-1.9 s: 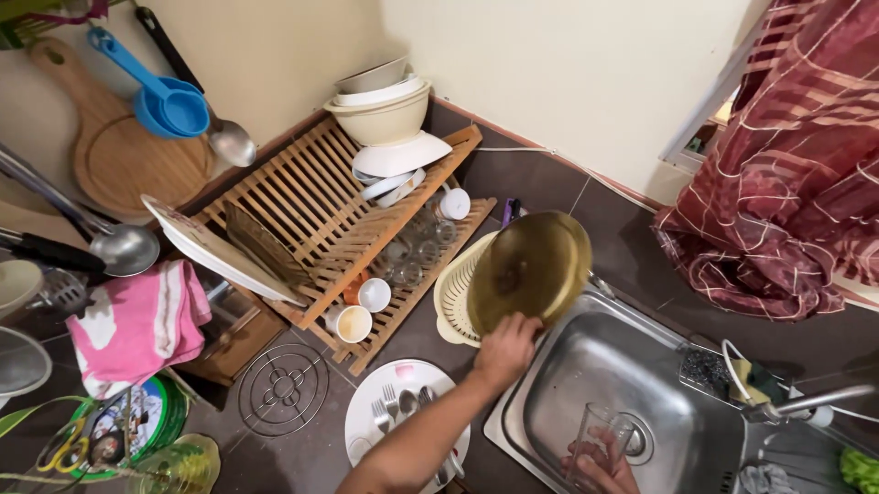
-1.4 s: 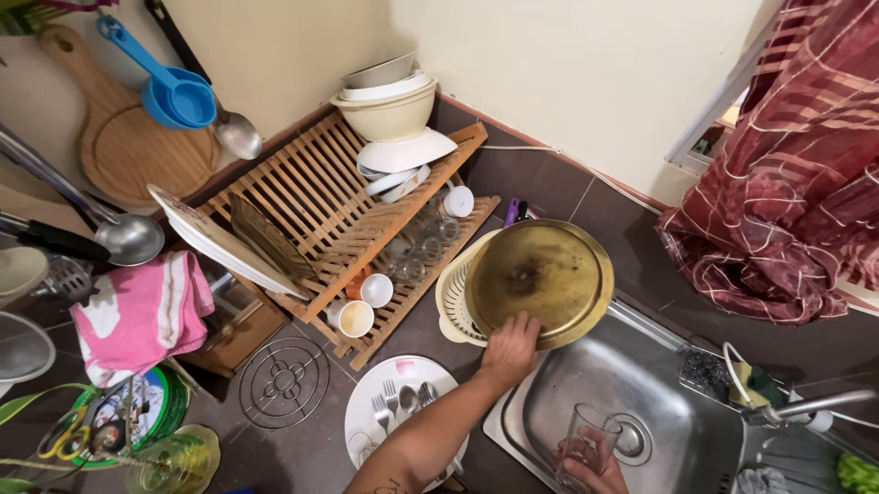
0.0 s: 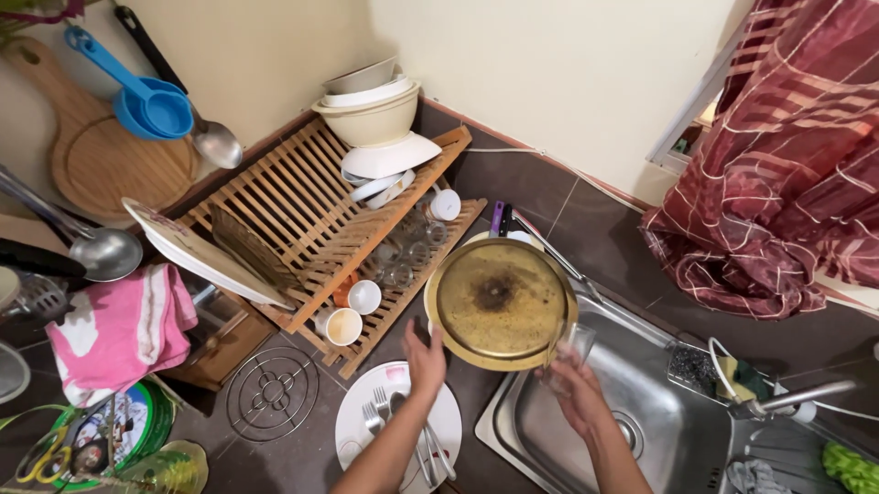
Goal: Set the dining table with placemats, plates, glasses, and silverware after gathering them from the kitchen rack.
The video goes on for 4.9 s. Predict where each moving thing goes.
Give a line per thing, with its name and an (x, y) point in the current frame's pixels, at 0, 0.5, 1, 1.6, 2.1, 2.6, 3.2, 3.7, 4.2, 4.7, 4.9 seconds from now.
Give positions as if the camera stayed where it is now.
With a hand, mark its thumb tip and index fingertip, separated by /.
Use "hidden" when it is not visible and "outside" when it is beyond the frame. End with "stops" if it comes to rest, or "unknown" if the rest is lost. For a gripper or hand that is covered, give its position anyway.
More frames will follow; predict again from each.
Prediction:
round brass tray: (501, 302) (490, 301) (483, 306) stops
clear drinking glass: (567, 354) (548, 348) (575, 369) (560, 446) (509, 400) (513, 411) (592, 430) (613, 421) (572, 408) (484, 438) (473, 433)
clear drinking glass: (385, 254) (385, 254) (385, 254) (398, 237) (458, 271) (523, 358) (573, 398) (594, 380) (541, 369) (468, 407) (457, 402)
clear drinking glass: (418, 251) (418, 251) (418, 251) (418, 251) (418, 251) (418, 251) (424, 236) (429, 246) (420, 388) (362, 444) (371, 435)
left hand: (446, 330)/(424, 318) (458, 339)/(453, 339) (439, 324)/(419, 305) (398, 242)/(400, 232) (447, 287)/(443, 280) (502, 361)/(506, 336) (418, 258)/(426, 243) (425, 258)/(411, 234) (430, 393)/(423, 372) (382, 454)/(348, 422) (393, 445)/(358, 416)
right hand: (554, 364)/(551, 343) (534, 353)/(539, 335) (556, 379)/(571, 356) (564, 441)/(566, 417) (494, 429)/(502, 380) (514, 451)/(515, 394) (568, 454)/(582, 416) (590, 434)/(608, 397) (551, 432)/(558, 384) (472, 468)/(474, 424) (463, 462)/(465, 419)

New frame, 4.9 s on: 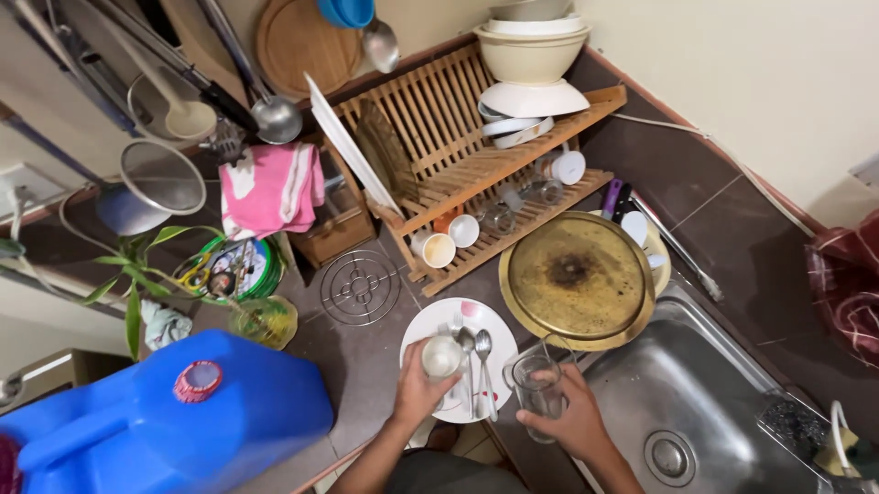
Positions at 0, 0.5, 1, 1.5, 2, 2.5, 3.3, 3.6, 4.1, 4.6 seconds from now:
clear drinking glass: (540, 394) (524, 372) (496, 320) (481, 310) (482, 320) (490, 322) (497, 330) (504, 332) (516, 365) (508, 370)
clear drinking glass: (536, 360) (500, 342) (396, 307) (419, 332) (441, 326) (453, 335) stops
clear drinking glass: (441, 358) (452, 360) (442, 365) (442, 365) (442, 365) (442, 365) (445, 370) (437, 378) stops
left hand: (458, 375)/(435, 338) (477, 393)/(470, 308) (414, 334)/(393, 284) (427, 358)/(422, 314) (436, 351)/(440, 308) (420, 347)/(423, 313) (432, 357)/(423, 340) (477, 437)/(468, 416) (502, 430)/(485, 381) (490, 405)/(479, 390)
right hand: (522, 415)/(535, 379) (518, 414)/(515, 362) (483, 365)/(485, 303) (460, 333)/(482, 293) (466, 342)/(481, 302) (471, 342)/(491, 303) (473, 344)/(506, 312) (482, 348)/(511, 314) (499, 384)/(519, 344) (503, 397)/(504, 347)

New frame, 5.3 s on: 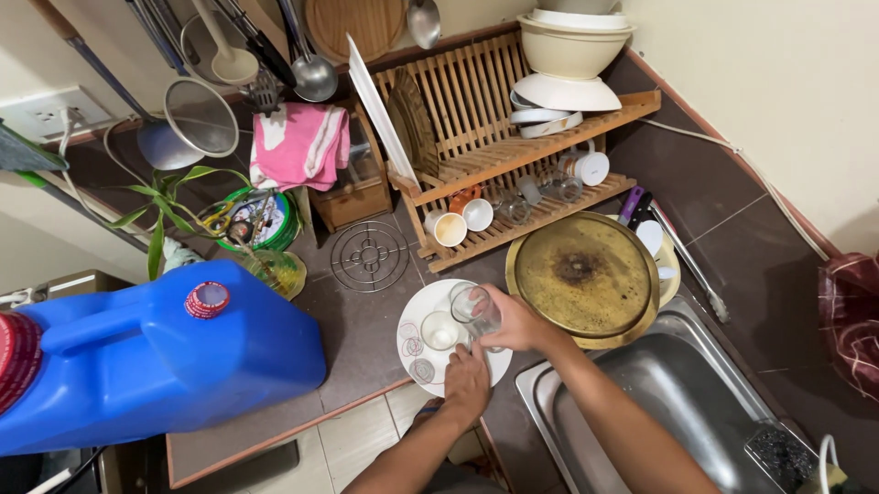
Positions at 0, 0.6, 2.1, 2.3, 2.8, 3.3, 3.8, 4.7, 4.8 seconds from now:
clear drinking glass: (475, 310) (477, 314) (479, 347) (479, 351) (474, 353) (478, 360) stops
clear drinking glass: (439, 331) (439, 331) (439, 331) (439, 331) (431, 352) (432, 356) (429, 358) (437, 355) (437, 355)
clear drinking glass: (512, 207) (512, 207) (512, 207) (512, 207) (512, 207) (512, 207) (521, 206) (501, 324) (500, 323)
bunch of spoons and forks: (466, 346) (477, 356) (445, 310) (445, 331) (435, 347) (435, 356) (435, 356) (443, 358) (443, 358)
left hand: (475, 370)/(471, 346) (480, 379)/(481, 357) (454, 315)/(447, 314) (456, 325)/(448, 322) (450, 347)/(444, 337) (460, 366)/(436, 335) (439, 382)/(416, 335) (404, 342)/(414, 327) (406, 331)/(420, 319)
right hand: (481, 341)/(473, 296) (481, 346)/(468, 295) (463, 369)/(487, 326) (464, 370)/(487, 328) (462, 377)/(480, 326) (495, 230)/(522, 195) (513, 226)/(532, 215) (490, 339)/(512, 306) (492, 339)/(511, 304)

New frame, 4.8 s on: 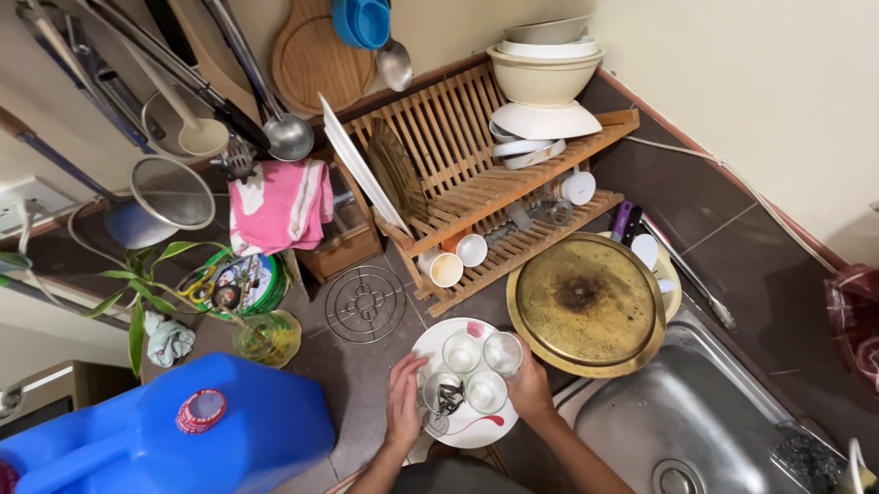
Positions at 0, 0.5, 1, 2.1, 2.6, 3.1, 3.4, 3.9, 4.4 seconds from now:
clear drinking glass: (485, 391) (485, 391) (487, 392) (496, 413) (516, 476) outside outside outside outside
clear drinking glass: (461, 351) (461, 351) (465, 346) (474, 365) (506, 422) outside outside outside outside
clear drinking glass: (442, 394) (442, 394) (446, 390) (453, 413) (469, 462) outside outside outside outside
clear drinking glass: (503, 353) (505, 352) (505, 353) (517, 372) (550, 439) outside outside outside outside
bunch of spoons and forks: (449, 397) (449, 397) (450, 394) (457, 419) (471, 471) outside outside outside outside
white plate with red and grey pattern: (466, 381) (466, 381) (469, 373) (473, 388) (497, 444) outside outside outside outside
left hand: (409, 374)/(421, 360) (436, 342)/(425, 324) (437, 336)/(435, 317) (451, 360)/(458, 352) (480, 406)/(487, 400) outside outside outside outside
right hand: (496, 370)/(511, 332) (509, 373)/(516, 337) (527, 377)/(527, 360) (529, 393)/(529, 376) (547, 472)/(551, 444) outside outside outside outside

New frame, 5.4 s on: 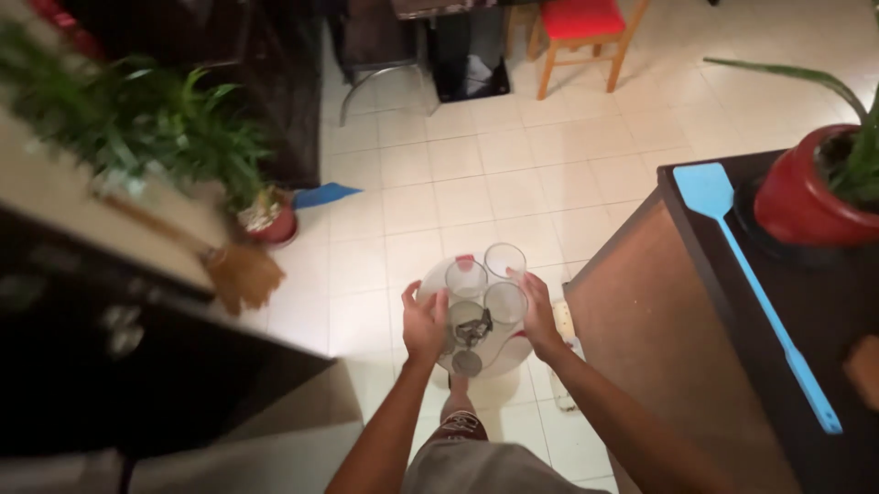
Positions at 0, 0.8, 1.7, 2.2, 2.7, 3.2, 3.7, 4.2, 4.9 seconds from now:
clear drinking glass: (504, 303) (496, 37) outside outside outside outside outside outside outside
clear drinking glass: (466, 279) (471, 27) outside stops
clear drinking glass: (467, 322) (470, 51) outside outside outside outside outside outside outside
clear drinking glass: (504, 262) outside outside outside outside stops
bunch of spoons and forks: (472, 329) (474, 55) outside outside outside outside outside outside outside
white plate with red and grey pattern: (475, 316) (476, 121) (481, 22) stops
left hand: (443, 295)/(442, 294) (459, 28)/(456, 43) outside outside outside outside outside outside outside
right hand: (523, 285)/(509, 275) (509, 22)/(502, 32) outside outside outside outside outside outside outside

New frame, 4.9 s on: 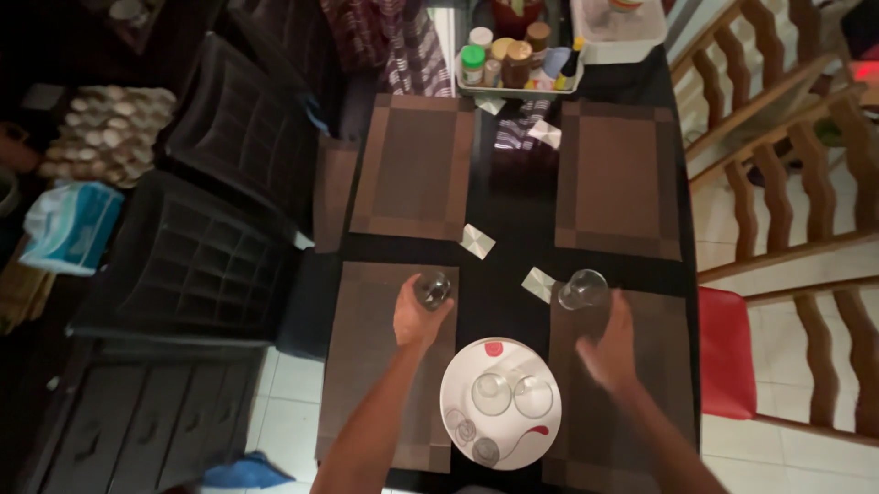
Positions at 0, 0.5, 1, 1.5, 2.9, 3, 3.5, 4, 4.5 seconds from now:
clear drinking glass: (492, 392) (492, 392) (495, 391) (442, 185) (471, 98) stops
clear drinking glass: (431, 291) (450, 273) stops
clear drinking glass: (533, 397) (534, 388) (572, 205) (591, 105) (587, 98) stops
bunch of spoons and forks: (435, 288) (453, 265) stops
white plate with red and grey pattern: (500, 403) (500, 403) (500, 403) (500, 403) (500, 403) (500, 403) (503, 397) (545, 383) (629, 375)
stack of white patterned plates: hidden hidden hidden hidden hidden hidden hidden (482, 400) (518, 405)
left hand: (450, 303)/(417, 276) (452, 305)/(419, 272) (500, 407)/(502, 385) (451, 156)/(439, 113) (388, 170)/(380, 162) (346, 237)/(338, 234) (452, 403)/(444, 394) (472, 412)/(449, 395) (501, 421)/(477, 399)
right hand: (577, 338)/(615, 293) (531, 417)/(535, 364) (580, 221)/(591, 193) (576, 111)/(603, 91) (718, 162)/(731, 165) (751, 224)/(749, 231) (547, 421)/(565, 401) (598, 415)/(603, 408) (665, 428)/(664, 420)

